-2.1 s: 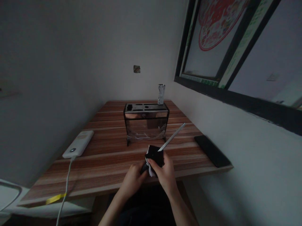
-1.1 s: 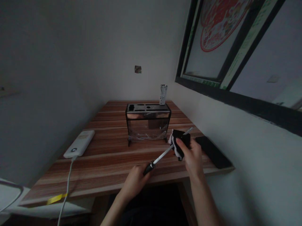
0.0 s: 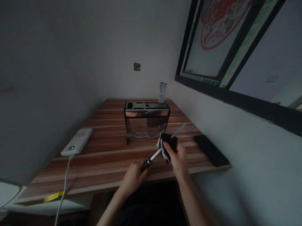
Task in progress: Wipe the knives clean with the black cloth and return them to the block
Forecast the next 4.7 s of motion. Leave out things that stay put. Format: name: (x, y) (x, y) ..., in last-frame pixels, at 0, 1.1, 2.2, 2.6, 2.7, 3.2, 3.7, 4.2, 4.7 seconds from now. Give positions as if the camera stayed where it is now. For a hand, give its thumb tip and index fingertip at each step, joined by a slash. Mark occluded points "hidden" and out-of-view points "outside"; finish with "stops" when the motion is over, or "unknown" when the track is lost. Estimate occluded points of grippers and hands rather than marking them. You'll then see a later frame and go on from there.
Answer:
black cloth with white edge: (168, 145) (160, 156) (190, 132) (176, 136) (171, 140) (153, 154) (156, 156) (172, 145) (187, 132)
right hand: (164, 143)/(163, 144) (155, 154)/(158, 148) (189, 125)/(186, 126) (174, 132)/(173, 132) (168, 136)/(167, 136) (148, 154)/(151, 146) (149, 157)/(154, 149) (166, 143)/(168, 141) (183, 127)/(183, 127)

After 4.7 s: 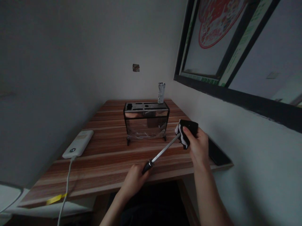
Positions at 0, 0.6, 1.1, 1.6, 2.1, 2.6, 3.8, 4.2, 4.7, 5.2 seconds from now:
black cloth with white edge: (186, 132) (175, 139) (156, 156) (158, 156) (176, 140) (189, 130) (157, 157) (158, 157) (175, 141) (189, 131)
right hand: (183, 127)/(183, 126) (173, 135)/(171, 135) (151, 156)/(155, 149) (152, 156)/(156, 150) (171, 138)/(173, 136) (186, 125)/(184, 126) (152, 157)/(156, 150) (153, 156)/(157, 150) (171, 139)/(172, 138) (187, 126)/(187, 125)

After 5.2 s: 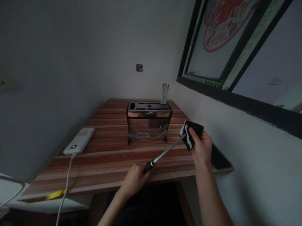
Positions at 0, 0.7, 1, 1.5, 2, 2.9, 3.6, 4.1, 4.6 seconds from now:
honing steel with black handle: (165, 153) (164, 148) (165, 149) (167, 150) (165, 152) (169, 153) (161, 153) (132, 111) (123, 70)
black cloth with white edge: (191, 133) (164, 153) (159, 158) (161, 158) (175, 146) (202, 133) (175, 144) (168, 150) (166, 153)
left hand: (150, 168)/(151, 172) (149, 168)/(151, 171) (148, 170)/(151, 171) (149, 170)/(151, 172) (150, 168)/(152, 172) (151, 169)/(152, 172) (149, 168)/(148, 167) (111, 131)/(112, 128) (91, 58)/(93, 56)
right hand: (189, 128)/(190, 127) (159, 150)/(160, 147) (151, 159)/(156, 151) (156, 157)/(159, 151) (172, 143)/(173, 141) (202, 127)/(203, 125) (180, 140)/(177, 139) (174, 142)/(172, 137) (173, 143)/(168, 143)

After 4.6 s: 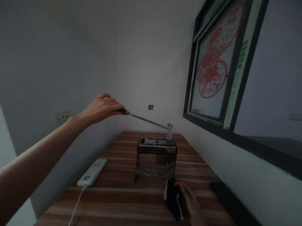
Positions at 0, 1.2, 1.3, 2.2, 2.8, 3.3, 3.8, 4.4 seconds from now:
honing steel with black handle: (139, 117) (159, 116) (159, 117) (158, 121) (158, 135) (158, 144) (157, 146) (156, 147)
left hand: (123, 113)/(123, 110) (156, 103)/(156, 101) (157, 103)/(156, 102) (156, 108)/(155, 106) (157, 125)/(156, 123) (156, 136)/(155, 134) (156, 140)/(157, 137) (156, 140)/(159, 137)
right hand: (181, 185)/(176, 185) (179, 196)/(173, 184) (178, 196)/(173, 184) (175, 194)/(172, 185) stops

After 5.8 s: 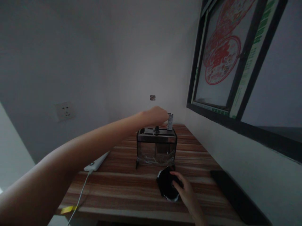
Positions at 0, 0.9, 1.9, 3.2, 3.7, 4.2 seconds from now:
black cloth with white edge: (169, 183) (161, 185) (160, 179) stops
cleaver with patterned handle: (169, 131) (169, 131) (169, 131) (170, 133) (170, 124) (189, 98)
left hand: (164, 127)/(162, 123) (159, 178)/(160, 168) (158, 174)/(158, 173) (159, 177)/(158, 175) stops
right hand: (174, 182)/(171, 173) (165, 182)/(162, 172) (169, 128)/(166, 128) (168, 128)/(169, 129) (171, 116)/(172, 119) (199, 92)/(199, 94)

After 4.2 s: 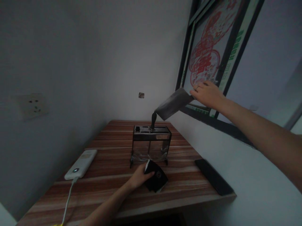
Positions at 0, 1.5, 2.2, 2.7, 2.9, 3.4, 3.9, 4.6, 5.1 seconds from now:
black cloth with white edge: (156, 176) (152, 189) (151, 196) (149, 199) (151, 197) (148, 182) (153, 186) (147, 175) (147, 184)
cleaver with patterned handle: (183, 99) (151, 176) (149, 179) (149, 181) (150, 179) (144, 169) (149, 169) stops
left hand: (156, 172)/(153, 170) (144, 201)/(152, 197) (146, 212)/(159, 198) (145, 218)/(157, 198) (147, 220)/(161, 198) (143, 198)/(157, 176) (155, 201)/(165, 181) (155, 187)/(158, 169) (152, 202)/(160, 182)
right hand: (193, 94)/(191, 96) (162, 199)/(161, 221) (162, 199)/(162, 212) (161, 199)/(161, 213) (162, 197)/(161, 209) (159, 188)/(159, 194) (161, 186)/(161, 191) (159, 191)/(161, 195) (160, 187)/(161, 193)

